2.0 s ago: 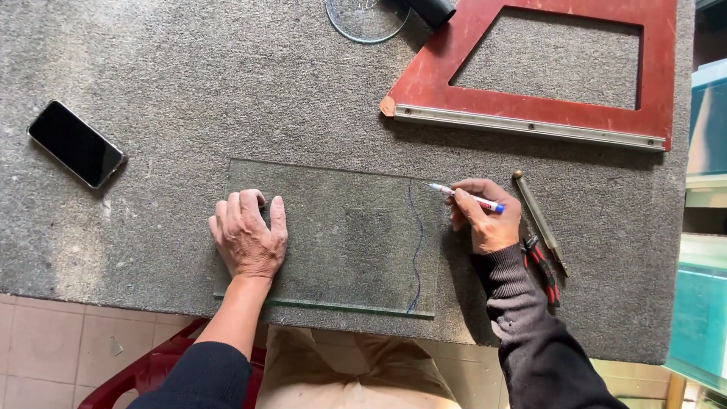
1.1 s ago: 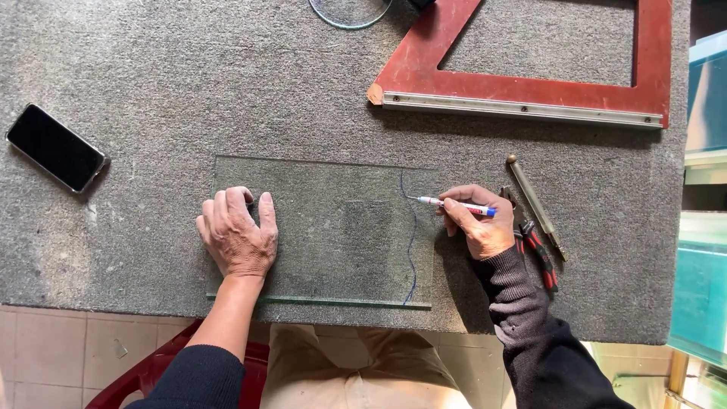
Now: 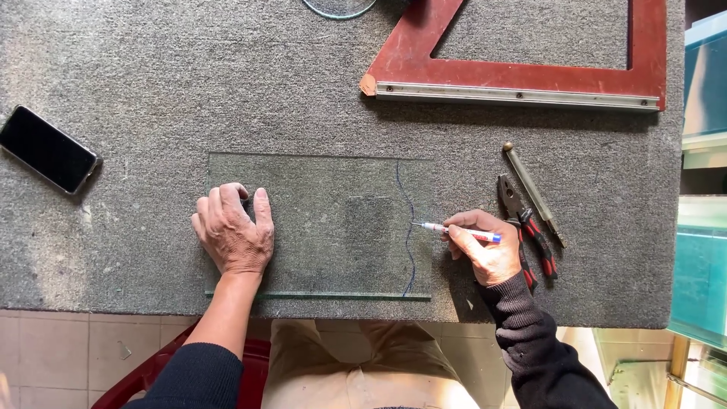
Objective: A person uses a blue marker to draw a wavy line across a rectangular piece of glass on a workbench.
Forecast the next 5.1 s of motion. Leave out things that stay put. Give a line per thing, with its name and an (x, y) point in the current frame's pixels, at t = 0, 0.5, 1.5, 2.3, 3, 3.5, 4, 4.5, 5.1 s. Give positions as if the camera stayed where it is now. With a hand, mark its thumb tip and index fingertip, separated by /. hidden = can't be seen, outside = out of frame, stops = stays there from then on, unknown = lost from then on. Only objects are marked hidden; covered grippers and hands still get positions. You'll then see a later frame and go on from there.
blue and white marker: (460, 232) (457, 196) (461, 218) (453, 248) (453, 251) (458, 202) (447, 170) stops
right hand: (449, 227)/(448, 223) (444, 190)/(444, 186) (448, 212)/(448, 209) (443, 243)/(442, 239) (441, 246)/(440, 243) (445, 198)/(443, 194) (435, 164)/(432, 160) (434, 164)/(432, 160) (433, 169)/(431, 166)

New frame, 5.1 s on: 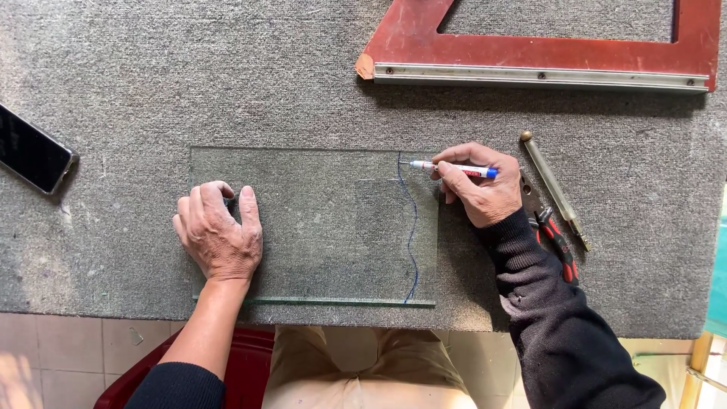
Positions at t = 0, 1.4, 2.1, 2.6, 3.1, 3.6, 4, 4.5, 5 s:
blue and white marker: (452, 168) (527, 175) (678, 107) (663, 140) (648, 172) (480, 165) (459, 161) (462, 165) (464, 170)
brass-tipped glass cutter: (554, 189) (554, 189) (617, 115) (577, 110) (538, 104) (538, 104) (538, 104) (538, 104) hidden
red and black pliers: (544, 222) (544, 222) (544, 222) (572, 209) (597, 197) stops
left hand: (248, 189)/(229, 198) (246, 189)/(228, 196) (252, 179)/(223, 183) unknown
right hand: (438, 163)/(434, 159) (516, 172)/(510, 170) (591, 128)/(624, 107) unknown

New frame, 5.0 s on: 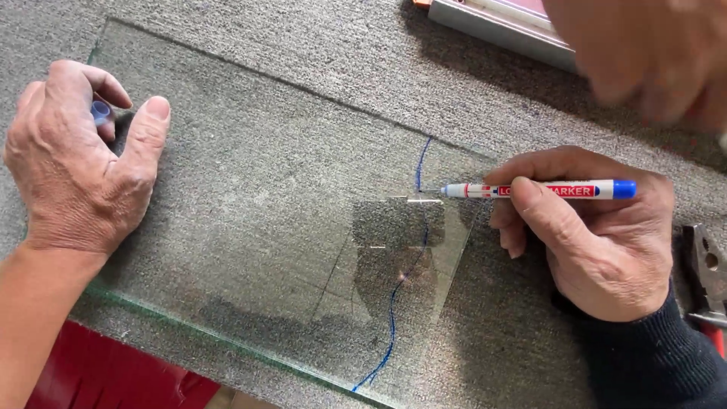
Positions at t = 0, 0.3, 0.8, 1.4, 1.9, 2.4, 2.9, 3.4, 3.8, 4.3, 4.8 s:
blue and white marker: (536, 190) (538, 193) (543, 201) (539, 281) (496, 337) (491, 330) (484, 333) (480, 332) (480, 331) (482, 333) (489, 332)
translucent blue marker cap: (100, 112) (99, 111) (98, 110) (101, 104) (98, 108) (99, 108) (94, 108) (93, 109) (95, 108) (89, 107) (83, 111)
left hand: (161, 102)/(117, 103) (159, 102)/(115, 102) (156, 97)/(117, 101) (163, 93)/(124, 108) (161, 95)/(120, 102) (161, 96)/(120, 100) (154, 94)/(112, 100) (153, 95)/(111, 99) (153, 96)/(114, 98) (149, 95)/(109, 99) (144, 96)/(103, 101)
right hand: (514, 179)/(495, 183) (515, 181)/(495, 185) (519, 189)/(501, 193) (524, 286)/(493, 267) (462, 332)/(455, 331) (455, 313)/(461, 319) (438, 307)/(449, 321) (435, 307)/(446, 323) (434, 304)/(446, 324) (436, 303)/(447, 325) (447, 306)/(455, 315)

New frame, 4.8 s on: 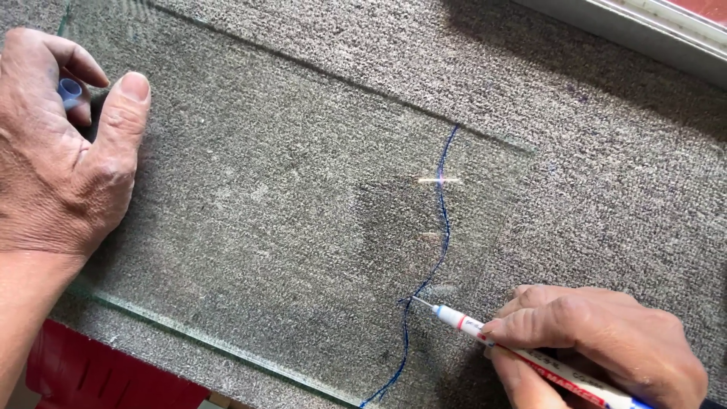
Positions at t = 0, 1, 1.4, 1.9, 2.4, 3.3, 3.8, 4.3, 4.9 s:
blue and white marker: (532, 360) (543, 359) (534, 362) (535, 361) (540, 361) (559, 353) (544, 359) (549, 351) (563, 346)
translucent blue marker cap: (69, 92) (78, 88) (74, 89) (69, 90) (70, 89) (68, 92) (74, 92) (99, 96) (75, 97)
left hand: (138, 74)/(92, 80) (145, 72)/(102, 76) (139, 69)/(98, 78) (136, 73)/(98, 81) (139, 72)/(101, 82) (137, 73)/(96, 82) (140, 76)/(97, 79) (158, 81)/(120, 89) (138, 76)/(100, 82)
right hand: (480, 325)/(491, 338) (490, 320)/(499, 335) (486, 323)/(493, 338) (491, 326)/(498, 338) (493, 315)/(497, 340) (513, 342)/(504, 328) (498, 324)/(499, 341) (508, 326)/(497, 333) (516, 324)/(504, 327)

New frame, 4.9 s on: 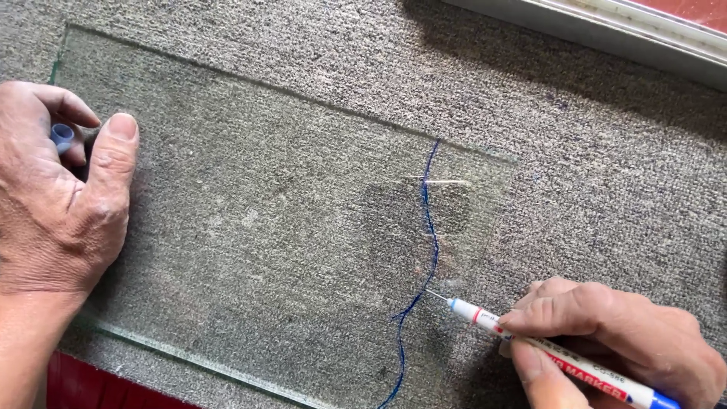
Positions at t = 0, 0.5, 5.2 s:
blue and white marker: (552, 352) (547, 354) (544, 376)
translucent blue marker cap: (61, 137) (56, 139) (46, 122)
left hand: (121, 112)/(85, 120) (120, 115)/(82, 121) (110, 90)/(76, 119)
right hand: (505, 332)/(493, 336) (504, 330)/(493, 335) (496, 366)/(473, 354)

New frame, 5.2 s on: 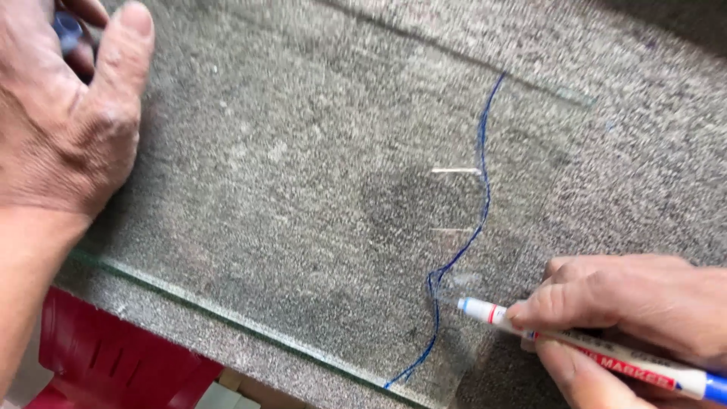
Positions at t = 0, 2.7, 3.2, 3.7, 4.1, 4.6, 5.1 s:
blue and white marker: (591, 347) hidden (604, 349) (410, 387) (660, 364) (650, 368) (651, 381)
translucent blue marker cap: (66, 31) hidden (68, 28) (87, 35) (105, 22) hidden hidden
left hand: (136, 3)/(98, 34) outside/(71, 97) outside/(90, 36) (158, 28)/(103, 22) (171, 21)/(118, 14) (171, 14)/(120, 12) (183, 23)/(137, 17)

